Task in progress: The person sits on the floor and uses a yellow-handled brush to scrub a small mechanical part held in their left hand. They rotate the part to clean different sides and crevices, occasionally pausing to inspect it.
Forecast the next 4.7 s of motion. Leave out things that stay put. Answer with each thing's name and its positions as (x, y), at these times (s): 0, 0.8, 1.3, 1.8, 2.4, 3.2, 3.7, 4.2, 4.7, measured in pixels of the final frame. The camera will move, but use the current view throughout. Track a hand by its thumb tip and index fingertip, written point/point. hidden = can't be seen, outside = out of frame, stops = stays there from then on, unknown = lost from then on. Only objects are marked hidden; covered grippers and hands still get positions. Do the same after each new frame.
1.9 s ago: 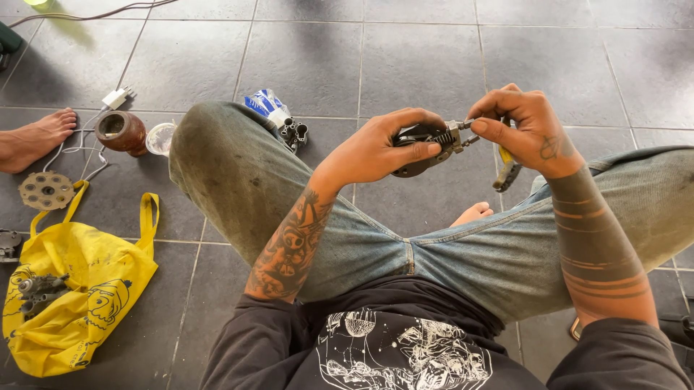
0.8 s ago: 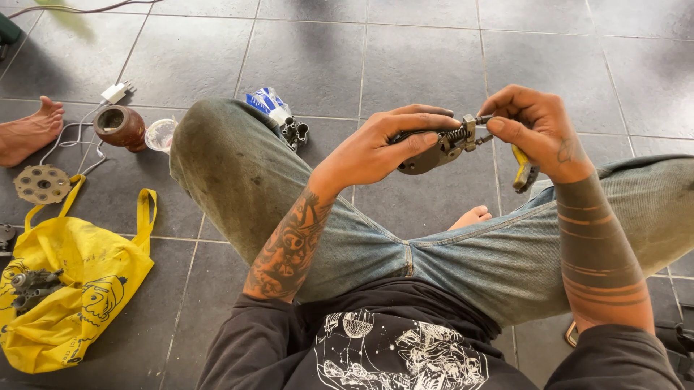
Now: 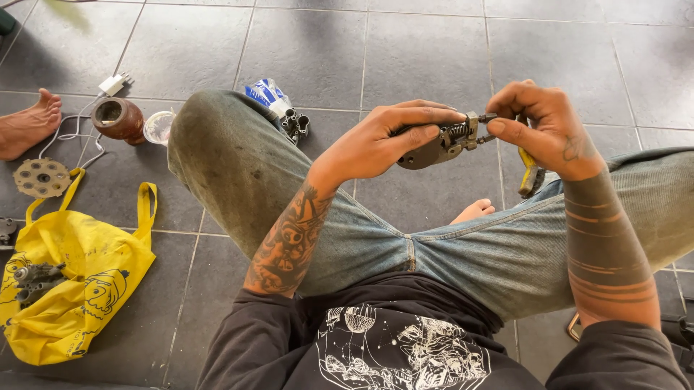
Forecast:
dark metal mechanical part with spring: (439, 143) (441, 143) (439, 142) (437, 140) (437, 140) (433, 136) (432, 135) (432, 137) (418, 101)
yellow-handled brush: (527, 159) (521, 161) (522, 158) (519, 154) (520, 154) (521, 147) (513, 148) (511, 149) (527, 94)
left hand: (437, 130)/(465, 119) (438, 131)/(467, 121) (437, 128)/(463, 117) (436, 127)/(461, 116) (435, 126)/(461, 115) (431, 118)/(455, 104) (432, 118)/(454, 104) (431, 119)/(454, 100) (400, 83)/(417, 68)
right hand: (488, 121)/(486, 121) (486, 113)/(488, 134) (488, 112)/(482, 120) (487, 117)/(485, 108) (485, 117)/(485, 107) (491, 104)/(479, 106) (481, 108)/(477, 107) (477, 113)/(480, 107) (532, 66)/(504, 74)

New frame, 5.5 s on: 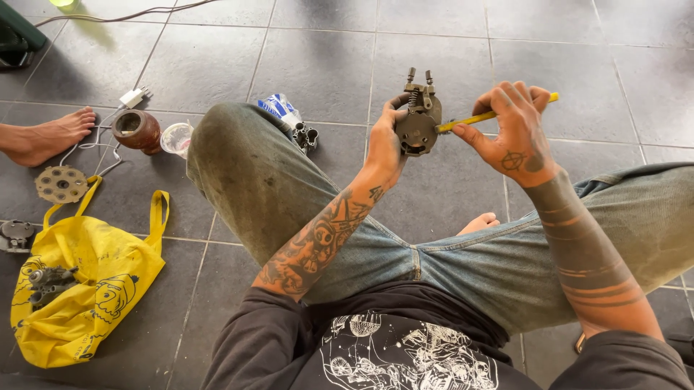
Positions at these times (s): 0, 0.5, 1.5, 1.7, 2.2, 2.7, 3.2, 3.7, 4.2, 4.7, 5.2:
dark metal mechanical part with spring: (419, 120) (416, 125) (425, 128) (424, 129) (426, 129) (425, 130) (428, 128) (428, 127) (428, 128) (428, 135) (432, 135)
yellow-handled brush: (485, 116) (468, 130) (469, 131) (478, 121) (477, 121) (475, 122) (477, 121) (483, 120) (489, 112) (494, 112) (511, 103)
left hand: (401, 117)/(407, 100) (401, 121)/(410, 104) (411, 125)/(411, 111) (411, 125)/(412, 111) (414, 123)/(417, 109) (414, 123)/(418, 109) (413, 119)/(424, 111) (417, 117)/(425, 117) (419, 117)/(427, 117) (418, 121)/(438, 120) (420, 111)/(440, 111)
right hand: (451, 128)/(479, 115) (434, 142)/(461, 128) (437, 140)/(463, 127) (442, 133)/(468, 121) (443, 138)/(467, 123) (440, 138)/(465, 124) (443, 138)/(466, 124) (446, 139)/(471, 122) (452, 130)/(477, 116) (455, 129)/(480, 114) (470, 121)/(499, 104)

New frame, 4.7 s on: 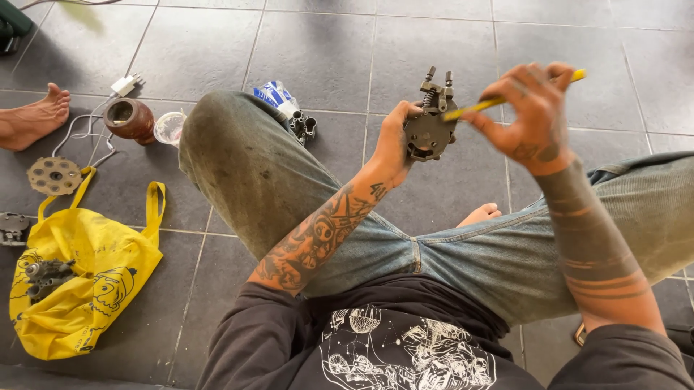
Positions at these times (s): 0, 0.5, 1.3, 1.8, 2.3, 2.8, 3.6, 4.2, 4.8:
dark metal mechanical part with spring: (430, 125) (435, 124) (437, 121) (432, 123) (431, 121) (430, 123) (432, 124) (441, 135) (442, 133)
yellow-handled brush: (501, 100) (519, 91) (489, 122) (491, 114) (494, 111) (496, 114) (548, 81) (522, 96) (544, 77)
left hand: (420, 109)/(441, 108) (423, 99)/(444, 98) (426, 92)/(437, 99) (420, 94)/(431, 101) (417, 93)/(430, 99) (417, 95)/(433, 100) (418, 95)/(442, 101) (435, 103)/(447, 111) (436, 103)/(446, 113)
right hand: (459, 118)/(486, 102) (475, 109)/(506, 92) (446, 143)/(473, 119) (450, 130)/(478, 112) (451, 129)/(480, 111) (454, 132)/(480, 115) (497, 90)/(525, 83) (482, 103)/(508, 90) (502, 82)/(528, 73)

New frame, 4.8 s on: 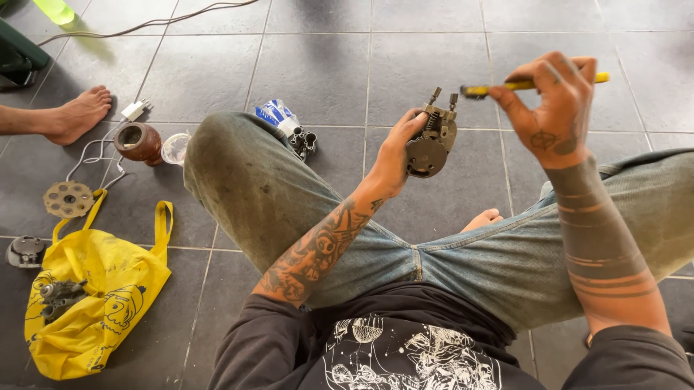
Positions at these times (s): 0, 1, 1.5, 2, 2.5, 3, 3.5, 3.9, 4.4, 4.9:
yellow-handled brush: (526, 86) (541, 81) (540, 84) (541, 83) (478, 107) (479, 110) (476, 113) (492, 112) (492, 112) (519, 91)
left hand: (424, 115)/(434, 123) (419, 111)/(434, 119) (421, 110)/(433, 119) (426, 117)/(443, 124) (425, 122)/(441, 122) (429, 118)/(443, 121) (423, 114)/(440, 119) (423, 114)/(433, 118) (420, 113)/(433, 117) (425, 119)/(435, 109)
right hand: (486, 92)/(511, 82) (489, 87)/(519, 81) (489, 93)/(519, 85) (496, 89)/(523, 81) (459, 105)/(474, 105) (460, 104)/(475, 105) (468, 108)/(483, 105) (470, 109)/(484, 104) (465, 109)/(480, 107) (494, 89)/(508, 85)

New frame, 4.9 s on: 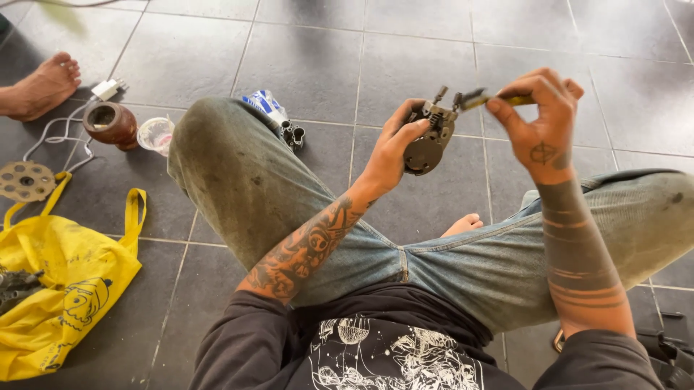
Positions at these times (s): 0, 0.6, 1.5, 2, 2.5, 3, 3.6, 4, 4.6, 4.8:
yellow-handled brush: (514, 100) (536, 88) (494, 112) (495, 112) (497, 118) (502, 119) (499, 117) (506, 120) stops
left hand: (425, 120)/(434, 111) (427, 124)/(441, 102) (437, 131)/(458, 114) (440, 136)/(452, 115) (438, 134)/(453, 113) (441, 136)/(451, 113) (442, 134)/(441, 109) (438, 129)/(441, 106) (441, 140)/(443, 109) (441, 139)/(446, 109)
right hand: (490, 96)/(503, 94) (501, 85)/(519, 84) (464, 122)/(462, 112) (462, 123)/(466, 118) (463, 127)/(461, 110) (465, 125)/(463, 113) (461, 121)/(468, 114) (468, 120)/(467, 111) (466, 125)/(466, 113) (465, 126)/(467, 115)

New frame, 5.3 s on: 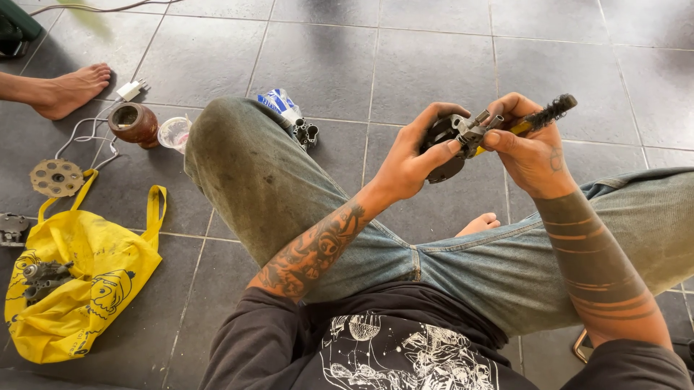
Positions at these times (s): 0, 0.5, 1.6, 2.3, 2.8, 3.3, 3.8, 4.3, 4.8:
dark metal mechanical part with spring: (450, 141) (445, 131) (443, 123) (445, 125) (444, 125) (443, 125) (447, 134) stops
yellow-handled brush: (525, 125) (528, 124) (516, 136) (519, 132) (519, 133) (524, 135) (533, 144) (533, 153) (541, 149)
left hand: (456, 142)/(466, 120) (451, 135)/(456, 112) (453, 135)/(445, 99) (455, 138)/(444, 99) (454, 137)/(444, 99) (452, 136)/(448, 102) (454, 149)/(458, 114) (455, 144)/(461, 116) (456, 148)/(463, 122)
right hand: (487, 133)/(491, 118) (484, 128)/(488, 114) (475, 117)/(477, 107) (476, 118)/(480, 108) (475, 118)/(480, 109) (481, 116)/(480, 105) (485, 130)/(491, 122) (484, 130)/(487, 119) (489, 135)/(491, 125)

